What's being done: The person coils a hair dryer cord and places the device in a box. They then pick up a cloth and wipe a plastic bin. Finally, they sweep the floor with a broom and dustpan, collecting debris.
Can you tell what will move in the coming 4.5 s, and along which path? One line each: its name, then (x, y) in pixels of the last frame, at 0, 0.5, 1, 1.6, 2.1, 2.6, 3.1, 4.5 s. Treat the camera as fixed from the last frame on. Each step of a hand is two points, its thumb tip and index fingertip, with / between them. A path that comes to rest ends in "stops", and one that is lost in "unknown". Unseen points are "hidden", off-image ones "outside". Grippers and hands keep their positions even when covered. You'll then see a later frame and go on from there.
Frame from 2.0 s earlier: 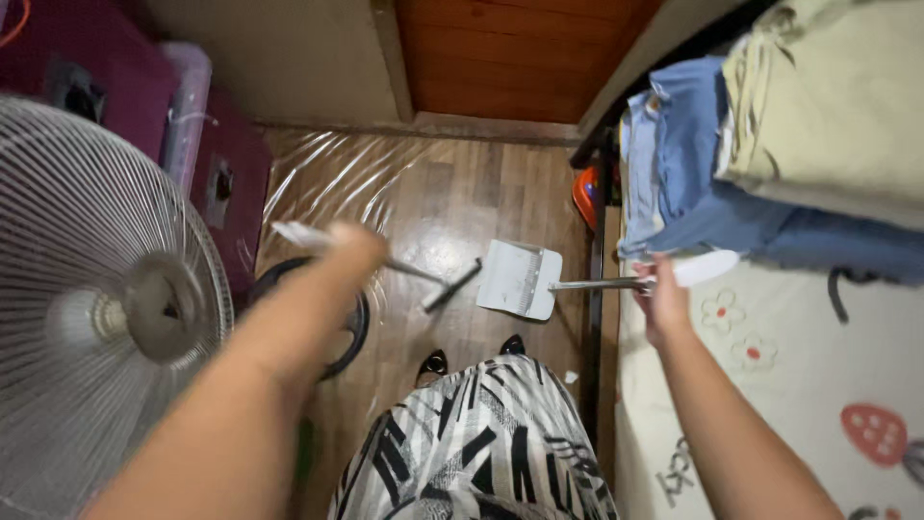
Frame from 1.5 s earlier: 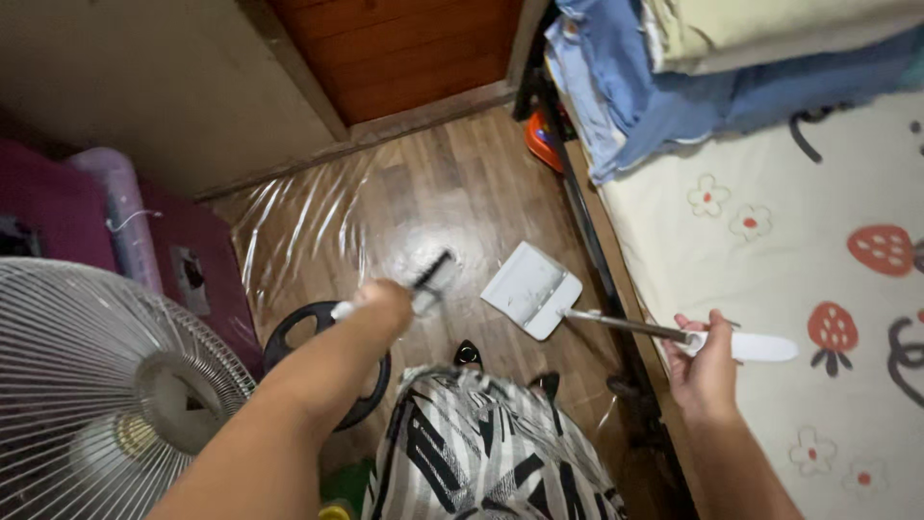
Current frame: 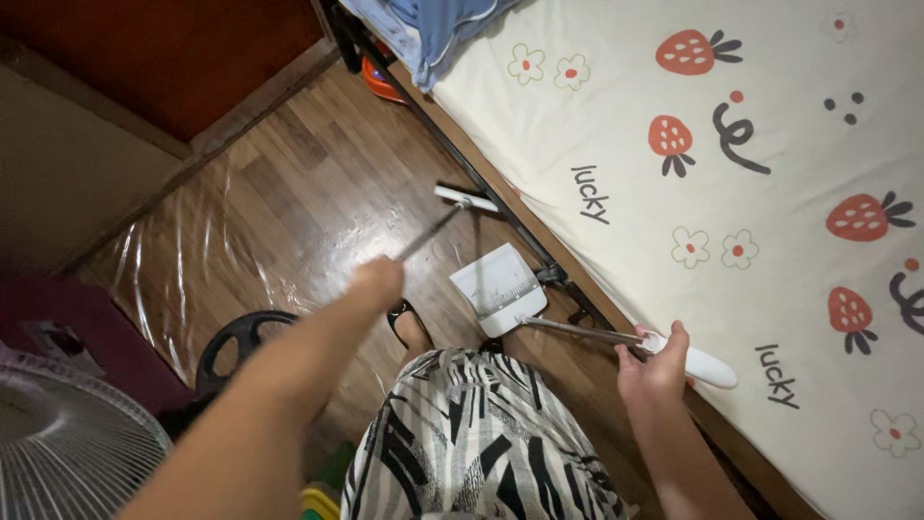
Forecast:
long-handled broom: (423, 238) (438, 296) (408, 314) (335, 276) (450, 351) (411, 289) (366, 389) (355, 495)
white long-handled dustpan: (500, 290) (511, 310) (505, 309) (502, 303) (525, 348) (528, 359) (545, 425) (546, 489)
left hand: (392, 289)/(391, 282) (397, 345)/(407, 335) (398, 356)/(396, 351) (299, 332)/(301, 315) (409, 393)/(413, 386) (410, 344)/(407, 337) (337, 463)/(334, 448) outside
right hand: (681, 326)/(654, 331) (644, 309)/(630, 313) (607, 289)/(597, 298) (674, 368)/(664, 366) (631, 348)/(623, 352) (652, 355)/(646, 367) (691, 402)/(678, 408) (729, 471)/(716, 469)

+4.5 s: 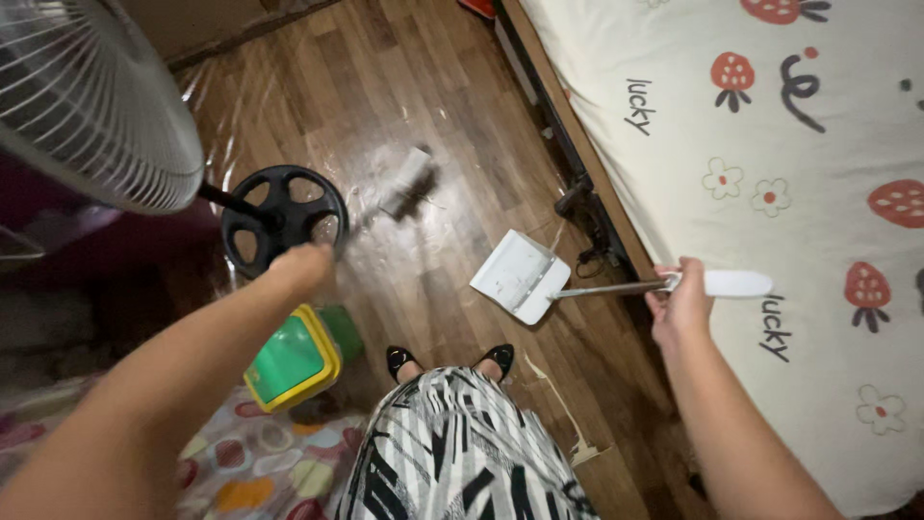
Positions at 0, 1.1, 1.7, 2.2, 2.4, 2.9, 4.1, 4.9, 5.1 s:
long-handled broom: (361, 225) (447, 286) (348, 229) (425, 291) (369, 245) (326, 241) outside outside outside
white long-handled dustpan: (521, 276) (525, 271) (524, 276) (531, 283) (518, 281) (501, 316) stops
left hand: (334, 287)/(320, 268) (406, 336)/(405, 328) (308, 282)/(309, 267) (385, 339)/(389, 323) (330, 310)/(332, 287) (349, 250)/(349, 250) outside outside outside
right hand: (685, 263)/(674, 268) (614, 228)/(604, 245) (679, 245)/(672, 249) (651, 242)/(645, 251) (660, 275)/(648, 259) (388, 257)/(375, 189) outside outside outside

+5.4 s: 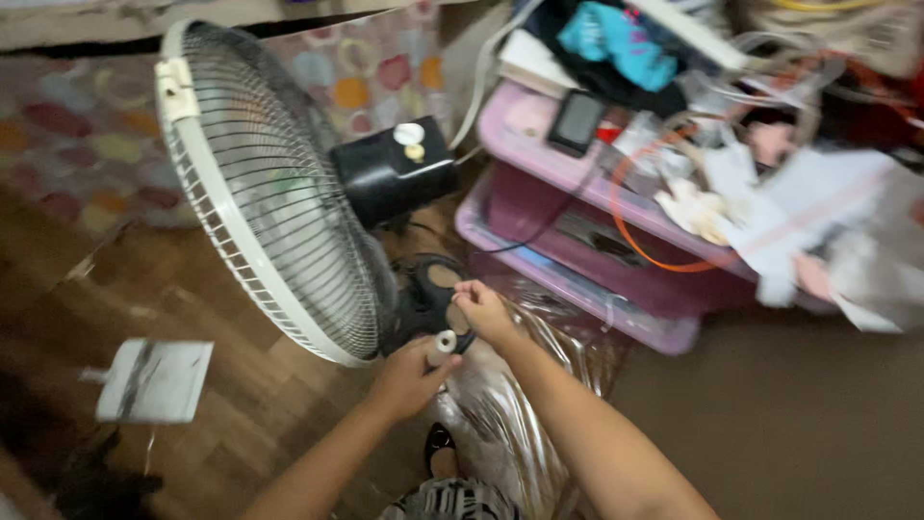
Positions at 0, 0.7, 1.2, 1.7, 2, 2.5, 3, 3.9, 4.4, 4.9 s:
long-handled broom: (439, 354) (421, 394) (235, 433) (211, 403) (212, 412) (162, 415) (112, 342) (139, 153) (211, 100) (314, 77)
pedestal fan with black base: (296, 198) (284, 213) (320, 226) (373, 228) (421, 249) (384, 250) (421, 219) stops
left hand: (459, 357)/(451, 347) (429, 389)/(425, 372) (270, 413)/(266, 424) (179, 374)/(183, 402) (171, 376)/(176, 407) (130, 384)/(148, 386) (103, 360)/(116, 355) (35, 130)/(92, 139) (184, 120)/(191, 126) (269, 95)/(277, 99)
right hand: (456, 297)/(455, 289) (389, 216)/(389, 202) (400, 228)/(402, 208) (455, 266)/(461, 243) (474, 301)/(481, 282) (399, 373)/(415, 353) (138, 365)/(129, 330) (180, 179)/(173, 165) (206, 108)/(214, 95) (302, 157)/(330, 138)

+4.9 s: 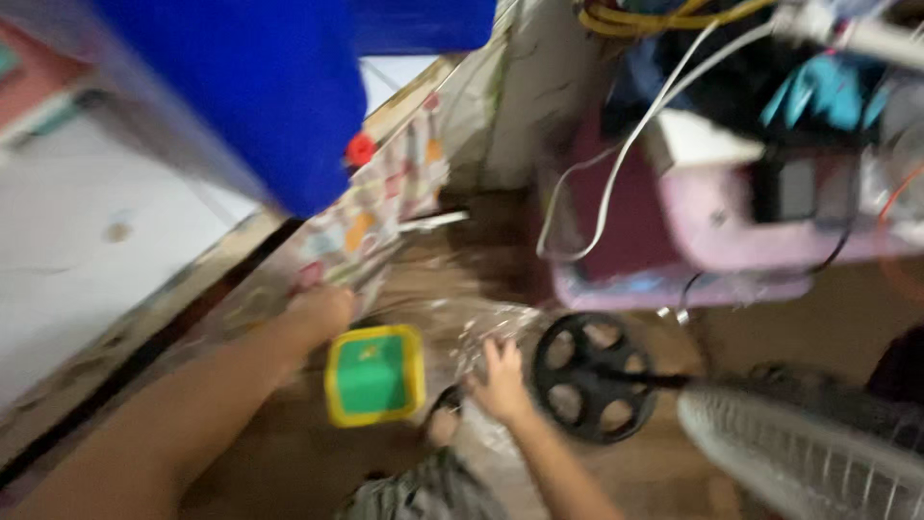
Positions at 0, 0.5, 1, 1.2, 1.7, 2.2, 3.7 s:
long-handled broom: (372, 264) (420, 290) (430, 301) (424, 256) (457, 294) (453, 359) (511, 504)
left hand: (342, 317)/(344, 312) (384, 328)/(377, 328) (391, 330)/(386, 331) (389, 276)/(384, 276) (415, 324)/(412, 306) (416, 358)/(412, 347) (461, 491)/(462, 479)
right hand: (467, 377)/(482, 338) (509, 351)/(522, 321) (516, 352)/(530, 325) (519, 354)/(533, 326) (526, 386)/(542, 359) (531, 461)/(561, 446) outside

